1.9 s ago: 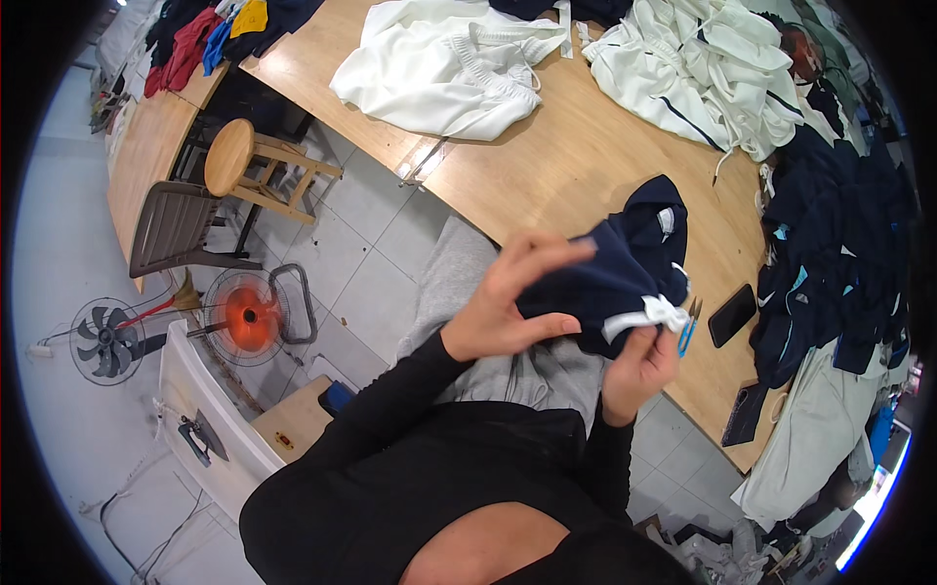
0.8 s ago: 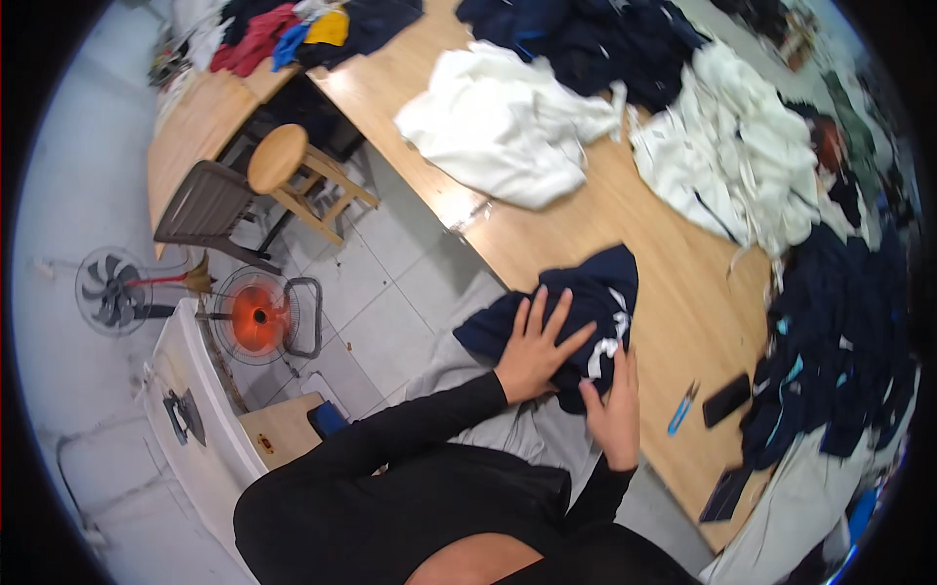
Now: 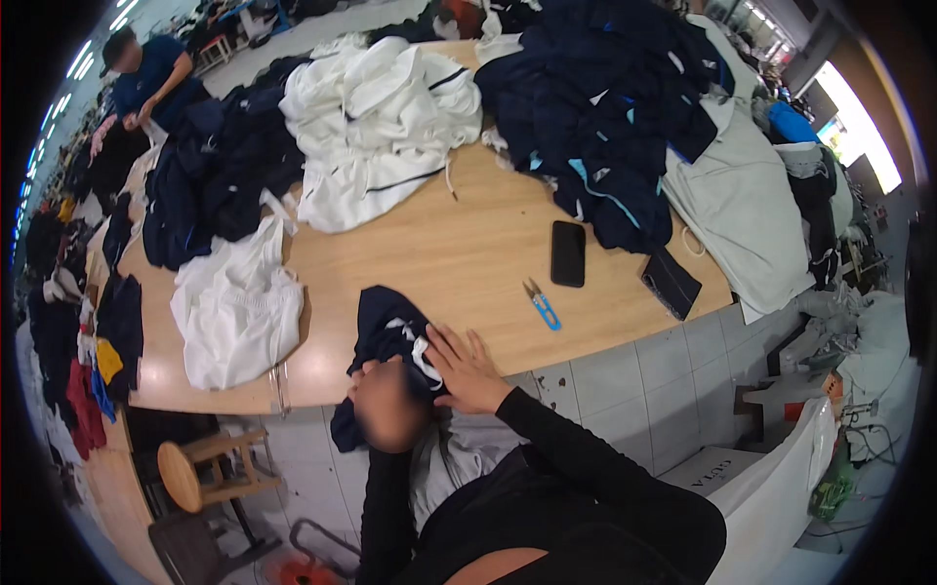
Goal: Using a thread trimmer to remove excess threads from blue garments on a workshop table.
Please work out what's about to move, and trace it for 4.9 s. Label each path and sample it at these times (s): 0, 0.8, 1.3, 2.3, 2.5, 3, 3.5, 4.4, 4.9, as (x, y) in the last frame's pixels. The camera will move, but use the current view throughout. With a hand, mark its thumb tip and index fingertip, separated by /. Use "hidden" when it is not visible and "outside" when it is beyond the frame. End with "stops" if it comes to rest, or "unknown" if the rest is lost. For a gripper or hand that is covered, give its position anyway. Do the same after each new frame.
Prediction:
navy shorts with white tags: (388, 339) (419, 359) (135, 341) (148, 351) stops
left hand: (410, 399)/(398, 360) (376, 390)/(362, 368) (123, 367)/(100, 355) (564, 429)/(588, 404) (669, 485)/(694, 467) (678, 508)/(691, 489) (702, 499)/(701, 482) (706, 427)/(739, 420) (525, 375)/(532, 359)
right hand: (441, 400)/(427, 344) (455, 390)/(443, 332) (450, 397)/(425, 336) (405, 349)/(400, 312) (380, 325)/(376, 296) (380, 324)/(377, 296) (378, 326)/(376, 298) (375, 332)/(370, 302) (383, 329)/(378, 299)

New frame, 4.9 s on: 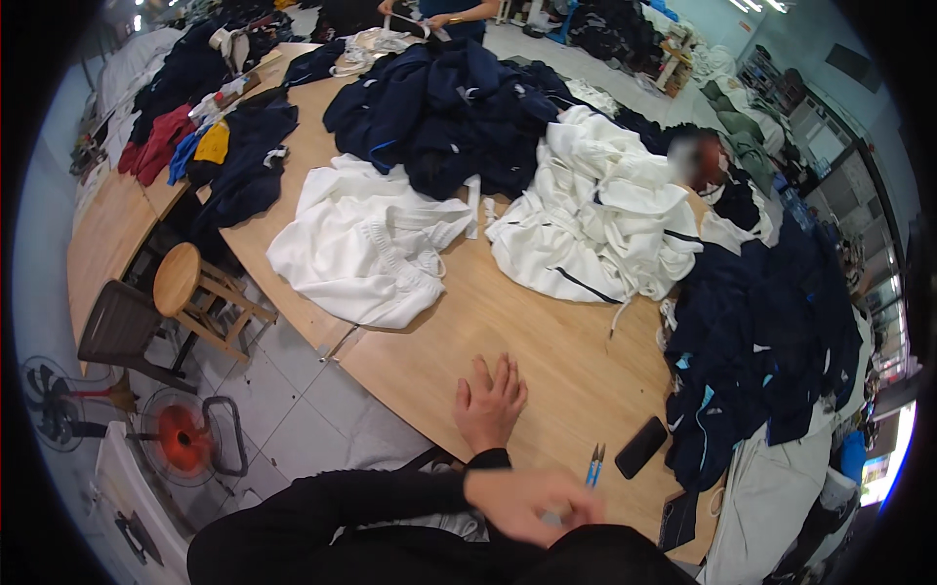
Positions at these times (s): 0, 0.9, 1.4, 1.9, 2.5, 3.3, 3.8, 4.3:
navy shorts with blue trim: hidden (438, 124) (504, 396) (437, 427) (482, 438) (490, 427) (494, 427) (475, 431)
left hand: (573, 543)/(585, 534) (463, 140)/(457, 141) (493, 468)/(509, 443) outside (456, 450)/(454, 415) (391, 413)/(409, 384) (418, 438)/(417, 378) (417, 439)/(425, 382)
right hand: (468, 383)/(485, 358) (472, 385)/(490, 359) (489, 416)/(525, 399) (487, 459)/(502, 446) (575, 441)/(527, 439) (520, 461)/(529, 450) (525, 453)/(526, 441) (525, 443)/(530, 436)

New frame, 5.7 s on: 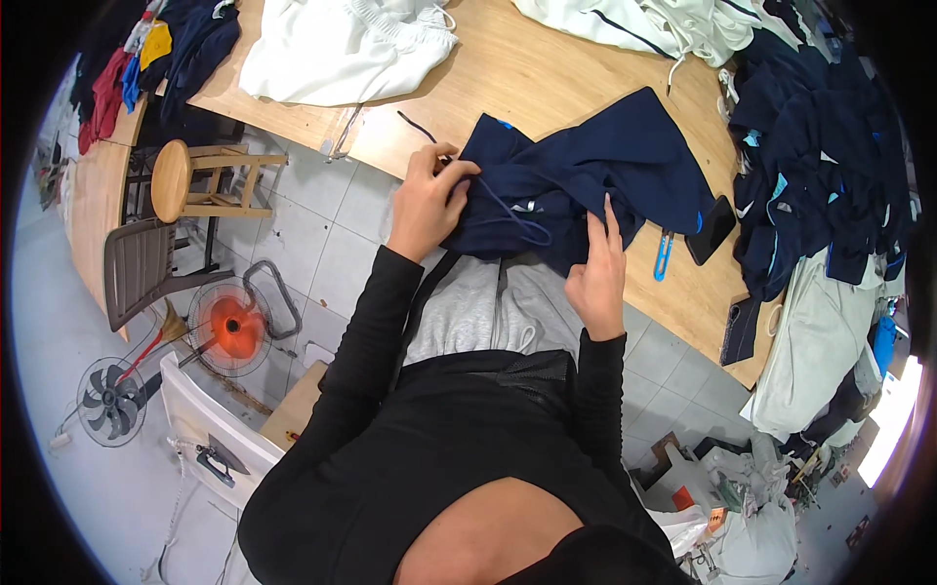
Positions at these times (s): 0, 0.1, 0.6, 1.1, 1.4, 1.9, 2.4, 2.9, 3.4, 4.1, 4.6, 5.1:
navy shorts with blue trim: (571, 183) (573, 185) (555, 173) (535, 196) (528, 70) (519, 84) (544, 52) (539, 54) (572, 67) (700, 73) (738, 67) (713, 67)
left hand: (464, 184)/(471, 170) (468, 187)/(478, 176) (505, 241)/(518, 230) (526, 241)/(519, 233) (504, 126)/(481, 111) (504, 193)/(521, 171) (485, 158)/(519, 110) (520, 195)/(540, 159) (470, 148)/(467, 125) (574, 158)/(569, 139) (531, 119)/(534, 93) (514, 63)/(516, 92)
right hand: (588, 264)/(590, 205) (588, 266)/(590, 207) (582, 249)/(588, 194) (626, 239)/(626, 161) (692, 141)/(705, 90) (658, 151)/(657, 100) (643, 145)/(655, 93) (595, 172)/(628, 131) (626, 158)/(647, 137) (666, 175)/(671, 139) (732, 180)/(717, 147) (726, 176)/(710, 148)

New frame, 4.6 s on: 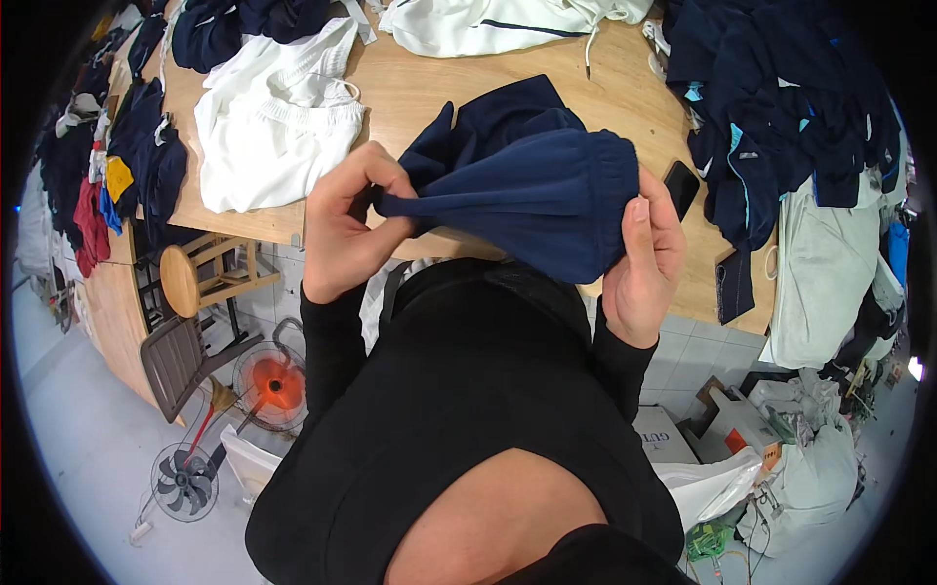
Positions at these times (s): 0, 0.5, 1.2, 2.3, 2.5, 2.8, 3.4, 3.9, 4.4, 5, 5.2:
navy shorts with blue trim: (512, 187) (508, 182) (506, 174) (483, 171) (484, 173) (488, 174) (497, 169) (492, 162) stops
blue thread snips: hidden hidden (608, 252) (589, 250) (597, 241) (652, 208) (606, 239) (570, 237) (559, 242) stops
left hand: (420, 216)/(408, 200) (389, 169)/(402, 192) (432, 169)/(445, 192) (436, 151)/(449, 154) (436, 160)/(449, 160) (464, 179)/(474, 180) (500, 205)/(504, 214) (486, 203)/(490, 212) (498, 212)/(497, 224) unknown
right hand: (634, 201)/(618, 162) (631, 195)/(615, 161) (628, 174)/(624, 147) (583, 237)/(603, 218) (592, 238)/(607, 226) (630, 213)/(637, 207) (571, 211)/(577, 207) (533, 239)/(560, 204) (520, 245)/(545, 226) (523, 242)/(549, 223) (524, 239)/(550, 223)

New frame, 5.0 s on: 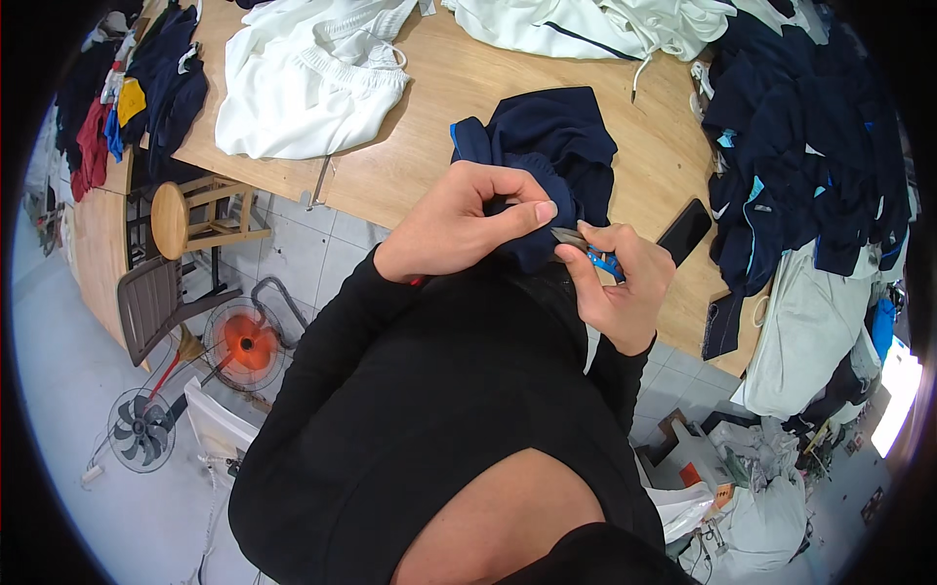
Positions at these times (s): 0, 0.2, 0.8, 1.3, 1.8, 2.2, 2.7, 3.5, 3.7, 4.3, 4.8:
blue thread snips: (590, 253) (589, 250) (589, 250) (585, 248) (604, 244) (642, 245) (676, 233) (657, 238) (641, 238) (659, 286) (631, 279)
right hand: (558, 247)/(588, 234) (559, 244)/(588, 234) (554, 243)/(583, 233) (551, 241)/(577, 237) (567, 236)/(586, 234) (604, 212)/(622, 212) (636, 210)/(631, 217) (632, 216)/(624, 210) (612, 206)/(615, 184) (606, 238)/(620, 229) (579, 233)/(602, 225)

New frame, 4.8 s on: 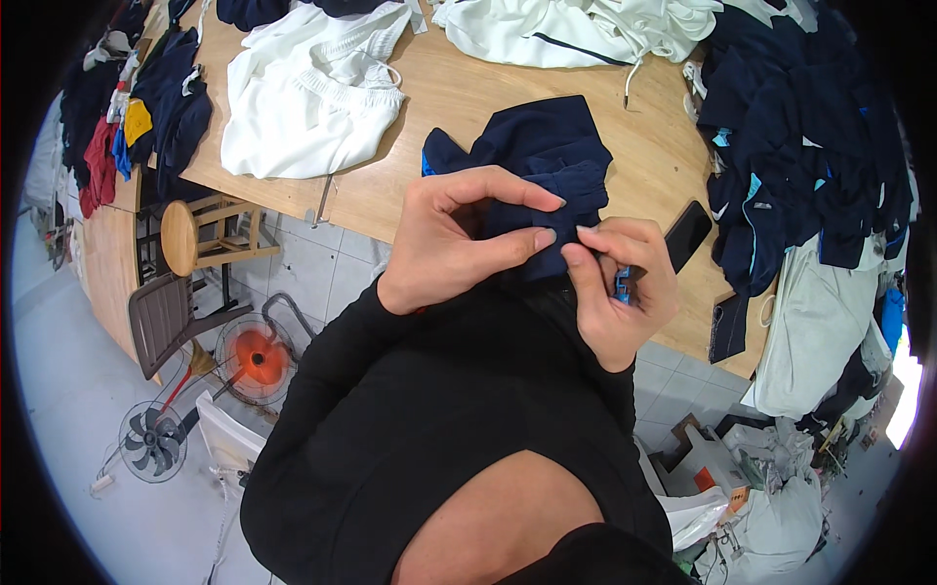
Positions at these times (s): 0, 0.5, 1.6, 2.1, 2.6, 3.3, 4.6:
navy shorts with blue trim: (539, 178) (537, 168) (525, 185) (511, 173) (510, 161) (523, 185) (529, 201)
blue thread snips: (622, 284) (613, 246) hidden (689, 251) (674, 253) (696, 235) (634, 212)
left hand: (541, 248)/(549, 204) (542, 237)/(540, 197) (434, 204)/(454, 187) (561, 257)/(534, 238) (487, 197)/(504, 124) (427, 202)/(443, 119) (483, 200)/(479, 191)
right hand: (567, 241)/(588, 232) (593, 244)/(606, 229) (686, 242)/(691, 240) (674, 217)/(685, 226) (654, 229)/(658, 211) (653, 216)/(663, 205) (629, 216)/(643, 206)

